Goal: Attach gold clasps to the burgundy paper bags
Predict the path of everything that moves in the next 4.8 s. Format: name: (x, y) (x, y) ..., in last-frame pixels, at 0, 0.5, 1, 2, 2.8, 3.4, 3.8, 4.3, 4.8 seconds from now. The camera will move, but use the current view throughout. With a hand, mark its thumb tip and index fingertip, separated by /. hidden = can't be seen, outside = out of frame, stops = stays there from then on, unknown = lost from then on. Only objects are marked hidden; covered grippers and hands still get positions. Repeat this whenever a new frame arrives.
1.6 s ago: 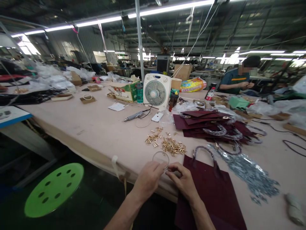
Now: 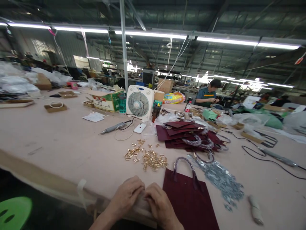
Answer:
gold turn-lock clasp: hidden hidden hidden hidden hidden hidden (149, 144) (162, 159) (175, 174)
left hand: (142, 188)/(143, 193) (111, 173)/(125, 164) (134, 166)/(138, 161) (134, 155)/(134, 148) (156, 167)/(154, 154) (151, 147)/(152, 144) (150, 145)/(150, 144) (163, 161)/(161, 157) (174, 176)/(172, 170)
right hand: (148, 196)/(145, 200) (175, 175)/(175, 176) (186, 173)/(186, 175) (180, 174)/(180, 174) (179, 173)/(178, 173) (178, 173)/(178, 173) (178, 173)/(178, 173) (176, 172)/(176, 170) (181, 173)/(178, 169)

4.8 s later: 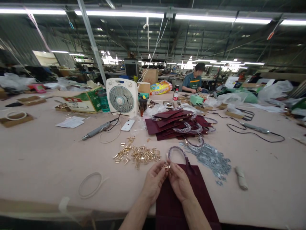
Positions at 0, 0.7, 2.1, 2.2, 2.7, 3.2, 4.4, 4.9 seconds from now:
burgundy bag with handle: (192, 197) (192, 197) (192, 197) (192, 197) (192, 197) (192, 197) (183, 207) (187, 209)
gold turn-lock clasp: (167, 167) (170, 169) (167, 167) (167, 168) (169, 169) (167, 168) (194, 180) (192, 181)
left hand: (166, 170)/(164, 163) (170, 173)/(169, 169) (166, 171)/(164, 166) (168, 172)/(167, 168) (172, 175)/(169, 168) (165, 169)/(165, 166) (174, 172)/(168, 158) (191, 182)/(192, 175)
right hand: (173, 165)/(170, 161) (174, 165)/(172, 163) (171, 165)/(166, 163) (171, 166)/(166, 163) (171, 166)/(167, 166) (172, 168)/(169, 170) (198, 178)/(195, 179) (195, 180)/(192, 181)

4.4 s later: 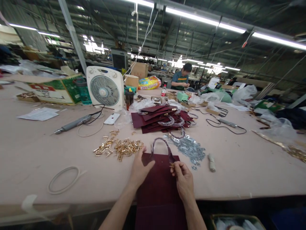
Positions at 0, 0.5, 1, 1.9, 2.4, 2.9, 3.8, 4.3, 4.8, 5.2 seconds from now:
gold turn-lock clasp: (172, 167) (170, 167) (168, 166) (168, 169) (171, 171) (171, 172) (167, 158) (173, 158) (171, 160) (168, 159)
left hand: (154, 161)/(149, 149) (169, 168)/(170, 162) (168, 168)/(169, 164) (169, 170)/(169, 168) (170, 172)/(171, 169) (172, 176)/(175, 173) (143, 159)/(139, 152) (154, 158)/(162, 162) (151, 161)/(163, 161) (151, 161)/(161, 161)
right hand: (175, 164)/(173, 166) (172, 166)/(170, 168) (172, 170)/(171, 168) (172, 173)/(170, 171) (173, 170)/(171, 170) (176, 171)/(172, 171) (168, 161)/(167, 157) (173, 161)/(172, 156) (173, 163)/(171, 158) (171, 164)/(167, 157)

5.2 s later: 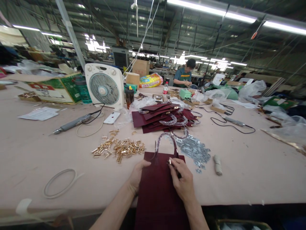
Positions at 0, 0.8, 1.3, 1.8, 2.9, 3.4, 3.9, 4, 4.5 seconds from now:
burgundy bag with handle: (160, 190) (160, 190) (161, 190) (161, 190) (159, 182) (163, 177) (164, 179) (165, 178) (172, 188)
gold turn-lock clasp: (170, 162) (170, 162) (168, 163) (166, 162) (162, 164) hidden hidden hidden hidden
small gold loop clasp: hidden hidden hidden hidden hidden hidden (140, 150) (141, 148) (166, 150)
left hand: (151, 164)/(163, 164) (152, 164)/(162, 162) (152, 165)/(162, 163) (153, 165)/(161, 164) (150, 166)/(157, 162) (151, 167)/(155, 157) (153, 168)/(157, 160) (154, 169)/(158, 158) (157, 162)/(156, 153)
right hand: (173, 167)/(169, 160) (172, 166)/(169, 160) (171, 167)/(167, 159) (168, 167)/(164, 160) (164, 165)/(164, 156) (140, 152)/(137, 154) (142, 151)/(140, 150) (142, 148)/(140, 148) (169, 148)/(167, 147)

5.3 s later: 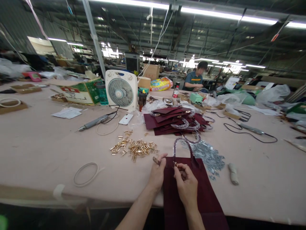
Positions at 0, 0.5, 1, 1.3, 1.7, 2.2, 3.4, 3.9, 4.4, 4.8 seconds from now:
burgundy bag with handle: (187, 193) (189, 194) (189, 195) (189, 193) (183, 183) (184, 179) (187, 196) (186, 201) stops
small gold loop clasp: (175, 164) (173, 166) (172, 167) (169, 165) (167, 167) (168, 167) (170, 169) hidden hidden hidden
small gold loop clasp: hidden hidden hidden hidden hidden hidden (206, 168) (205, 170) (202, 167) (199, 165)
left hand: (166, 158)/(167, 155) (167, 159)/(169, 157) (168, 160)/(171, 159) (168, 160)/(171, 159) (162, 157)/(167, 158) (161, 155)/(169, 155) (165, 155)/(167, 151) (199, 169)/(199, 172) (204, 165)/(202, 164) (201, 162)/(202, 160)
right hand: (175, 168)/(176, 165) (173, 170)/(173, 164) (171, 169)/(171, 165) (170, 170)/(168, 164) (171, 158)/(170, 153) (156, 154)/(155, 151) (208, 168)/(207, 166) (209, 170)/(207, 168) (197, 171)/(195, 171) (200, 167)/(199, 167)

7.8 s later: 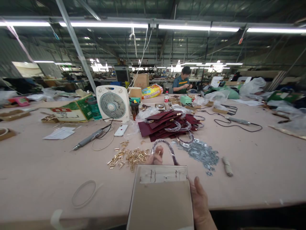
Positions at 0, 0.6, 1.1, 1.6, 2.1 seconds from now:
burgundy bag with handle: (161, 201) (163, 200) (170, 195) (174, 193) (176, 188)
right hand: (197, 174)/(174, 172) (181, 168)/(183, 163) (184, 166)/(183, 163) (184, 167)/(183, 166) (206, 163)/(204, 159)

